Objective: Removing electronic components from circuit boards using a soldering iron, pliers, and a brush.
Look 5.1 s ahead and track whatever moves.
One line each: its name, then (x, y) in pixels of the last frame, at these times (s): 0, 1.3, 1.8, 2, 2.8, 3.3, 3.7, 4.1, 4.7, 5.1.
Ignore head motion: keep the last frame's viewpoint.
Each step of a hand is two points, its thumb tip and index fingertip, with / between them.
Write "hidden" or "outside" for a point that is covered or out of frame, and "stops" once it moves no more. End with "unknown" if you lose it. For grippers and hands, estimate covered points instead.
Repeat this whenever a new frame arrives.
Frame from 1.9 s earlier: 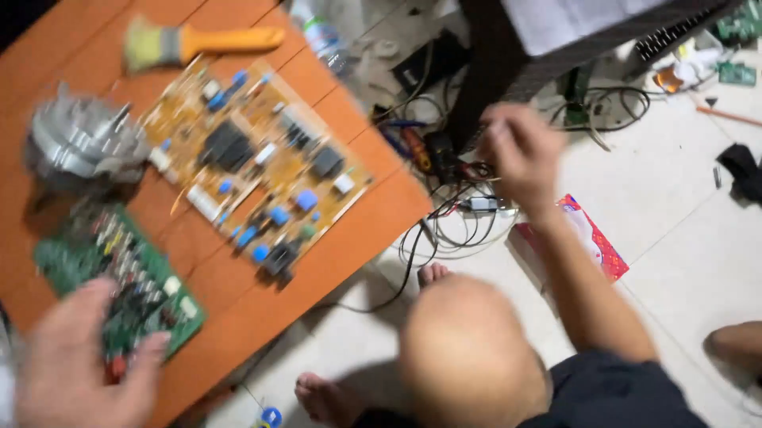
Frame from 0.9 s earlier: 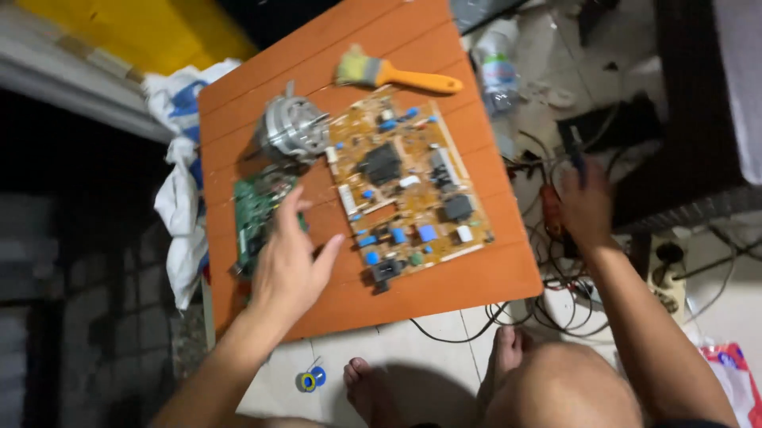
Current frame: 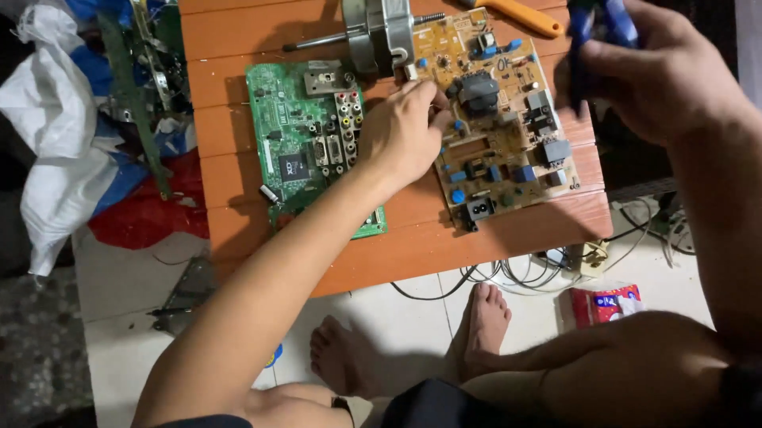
blue-handled cutting pliers: (592, 42) (505, 119) (497, 121) (501, 125) (495, 125) (484, 121) (517, 113) (552, 33) (559, 7) (564, 15)
silver electric motor: (379, 30) (379, 30) (379, 30) (379, 30) (379, 30) (379, 30) (379, 30) (379, 30) (379, 30) (393, 24)
left hand: (433, 111)/(433, 108) (447, 107)/(446, 110) (437, 100)/(440, 106) (445, 100)/(447, 106) (437, 98)/(442, 106) (440, 94)/(443, 100) (452, 83)/(452, 85) (442, 38)/(448, 33) (458, 47)/(460, 48) (409, 75)/outside
right hand: (580, 66)/(570, 44) (506, 121)/(512, 87) (494, 128)/(519, 110) (521, 130)/(523, 103) (492, 131)/(523, 108) (484, 126)/(505, 87) (504, 125)/(526, 100) (547, 45)/(568, 9) (552, 20)/outside (557, 31)/outside

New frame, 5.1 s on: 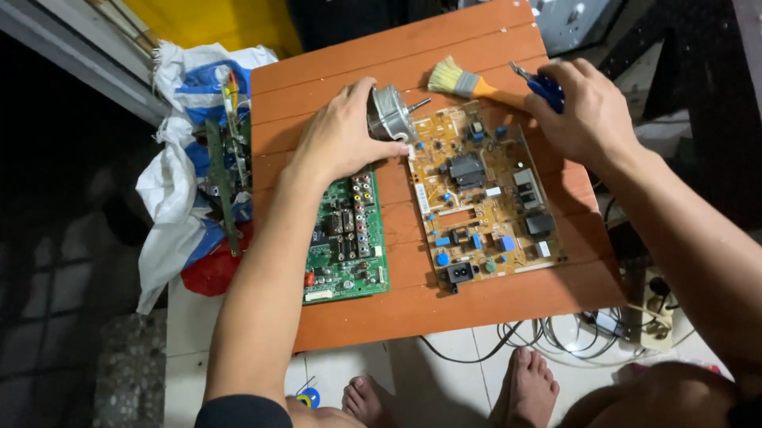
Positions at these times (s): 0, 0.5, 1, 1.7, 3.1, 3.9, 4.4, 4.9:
green circuit board: (339, 234) (339, 234) (327, 206) (338, 226) (324, 176) (346, 183) (365, 185) (366, 188)
blue-handled cutting pliers: (541, 87) (534, 99) (481, 121) (408, 201) (461, 139) (408, 145) (400, 152) (401, 150)
silver electric motor: (383, 115) (329, 108) (253, 144) stops
bundle of thin colored wires: hidden hidden hidden (363, 217) (360, 184) (385, 184) (393, 195) (394, 193)
left hand: (405, 150)/(371, 78) (395, 135)/(348, 60) (347, 237)/(321, 183) (340, 177)/(343, 150) (294, 132)/(323, 115) (320, 140)/(347, 119) (339, 147)/(357, 131) (342, 145)/(360, 127)
right hand: (536, 100)/(548, 70) (529, 114)/(538, 81) (478, 137)/(480, 102) (388, 214)/(379, 180) (425, 153)/(428, 121) (402, 160)/(407, 89) (385, 170)/(405, 94) (389, 162)/(411, 93)

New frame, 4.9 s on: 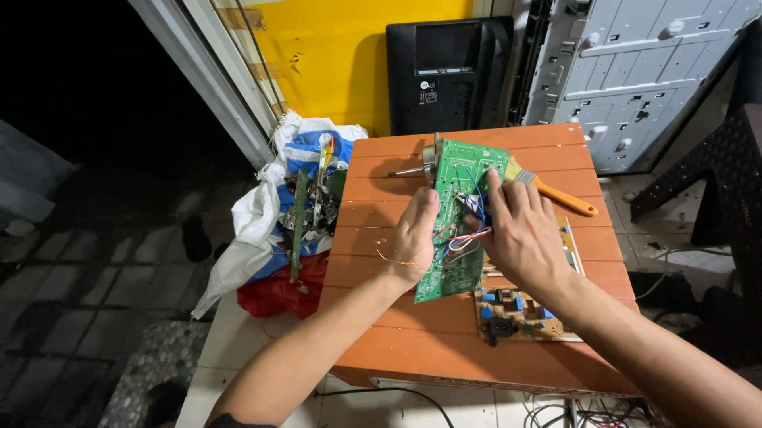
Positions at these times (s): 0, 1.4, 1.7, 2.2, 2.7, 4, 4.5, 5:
green circuit board: (461, 220) (452, 232) (455, 237) (439, 199) (416, 183) (403, 174) (405, 173) (398, 168)
blue-handled cutting pliers: (476, 207) (492, 196) (491, 194) (495, 206) (479, 225) (449, 236) stops
bundle of thin colored wires: (464, 239) (465, 255) (467, 260) (441, 211) (427, 194) (419, 185) (423, 187) (415, 189)
left hand: (435, 194)/(444, 186) (440, 204)/(448, 221) (444, 204)/(449, 227) (402, 165)/(402, 167) (377, 159)/(372, 158) (361, 185)/(389, 166) (368, 187)/(393, 167) (367, 184)/(384, 159)
right hand: (466, 214)/(492, 168) (479, 204)/(500, 159) (477, 205)/(498, 158) (479, 211)/(496, 170) (466, 231)/(483, 190) (441, 245)/(456, 212) (439, 247)/(451, 218) (435, 251)/(443, 228)

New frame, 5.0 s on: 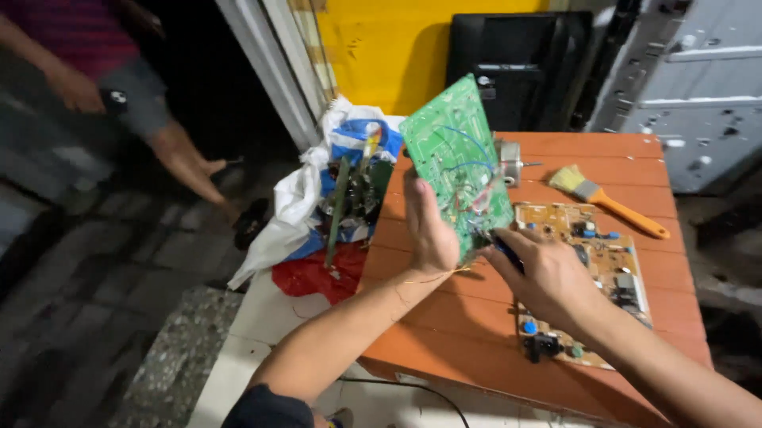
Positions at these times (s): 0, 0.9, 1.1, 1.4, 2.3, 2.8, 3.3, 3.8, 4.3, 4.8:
green circuit board: (458, 166) (482, 169) (477, 165) (457, 168) (526, 187) (524, 263) (522, 318) (414, 147) (480, 114) (489, 74)
blue-handled cutting pliers: (504, 247) (504, 250) (510, 244) (522, 237) (555, 239) (613, 248) (663, 257) (708, 264) (599, 247) (524, 157)
bundle of thin colored wires: (474, 190) (505, 211) (501, 214) (484, 192) (521, 226) (511, 223) (501, 219) (490, 215) (518, 162) (523, 117)
left hand: (423, 180)/(443, 155) (458, 223)/(469, 179) (458, 235)/(467, 185) (426, 196)/(447, 161) (486, 213)/(497, 198) unknown
right hand: (484, 256)/(494, 233) (490, 246)/(493, 253) (489, 243)/(501, 247) (506, 234)/(509, 212) (529, 245)/(524, 231) unknown

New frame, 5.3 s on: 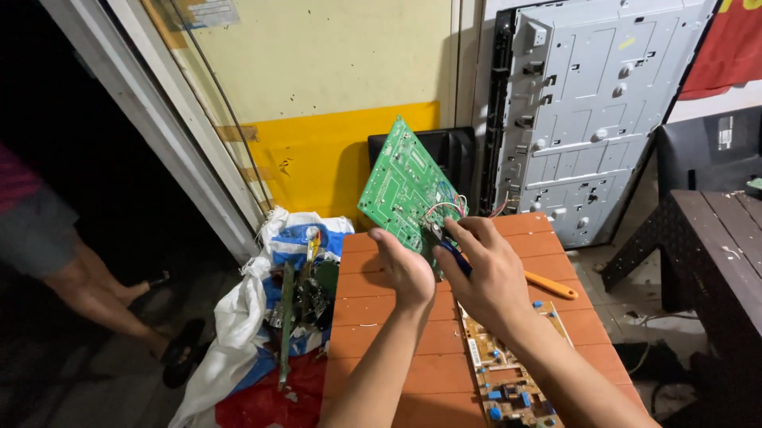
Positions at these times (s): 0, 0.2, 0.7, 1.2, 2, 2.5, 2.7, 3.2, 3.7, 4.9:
green circuit board: (411, 196) (411, 196) (414, 196) (417, 196) (433, 197) (430, 199) (418, 212) (409, 204) (409, 198) (407, 197)
blue-handled cutting pliers: (452, 252) (454, 255) (456, 251) (453, 249) (462, 256) (457, 256) (475, 239) (631, 192) (505, 240) (463, 261)
bundle of thin colored wires: (448, 212) (446, 216) (445, 215) (444, 226) (447, 232) (446, 232) (455, 227) (449, 280) (444, 335) (444, 335)
left hand: (376, 229)/(382, 216) (374, 215)/(379, 201) (386, 222)/(387, 189) (392, 227)/(386, 204) (394, 215)/(423, 198) (386, 218)/(418, 196) (369, 197)/(383, 186) (339, 211)/(370, 199) (340, 215)/(366, 195) (352, 197)/(367, 200)
right hand: (438, 249)/(444, 221) (436, 251)/(446, 223) (439, 246)/(442, 222) (441, 244)/(440, 229) (448, 259)/(453, 234) (442, 253)/(447, 230) (456, 251)/(452, 237) (620, 193)/(632, 194) (484, 253)/(486, 231) (446, 265)/(457, 230)

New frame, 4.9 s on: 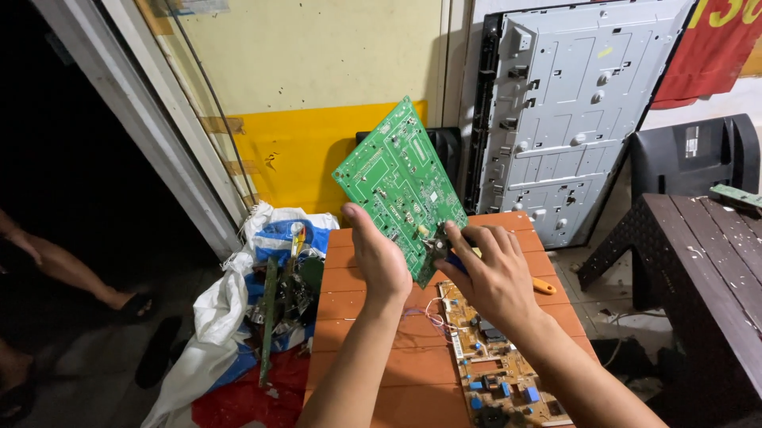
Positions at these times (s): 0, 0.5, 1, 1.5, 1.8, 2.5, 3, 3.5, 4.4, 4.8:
green circuit board: (400, 190) (401, 191) (404, 195) (401, 198) (372, 191) (382, 191) (396, 191) (394, 185) (478, 261) (475, 259)
blue-handled cutting pliers: (452, 254) (450, 255) (450, 258) (477, 249) (592, 200) (680, 226) (652, 219) (673, 202) (592, 227) (552, 192)
bundle of thin colored wires: (438, 314) (438, 314) (438, 314) (463, 304) (535, 306) (605, 308) (578, 249) hidden hidden hidden
left hand: (347, 187)/(359, 193) (352, 217)/(380, 196) (353, 215)/(380, 183) (347, 200)/(355, 209) (308, 225)/(334, 194) (306, 223)/(338, 180) (314, 225)/(349, 188) (328, 223)/(356, 183) (534, 336)/(488, 279) (523, 343)/(481, 269)
right hand: (436, 258)/(447, 223) (438, 259)/(448, 230) (436, 261)/(447, 228) (456, 250)/(462, 226) (609, 178)/(579, 183) (662, 240)/(685, 252) (640, 235)/(667, 233) (670, 208)/(698, 224) (608, 206)/(566, 219) (560, 235)/(547, 225)

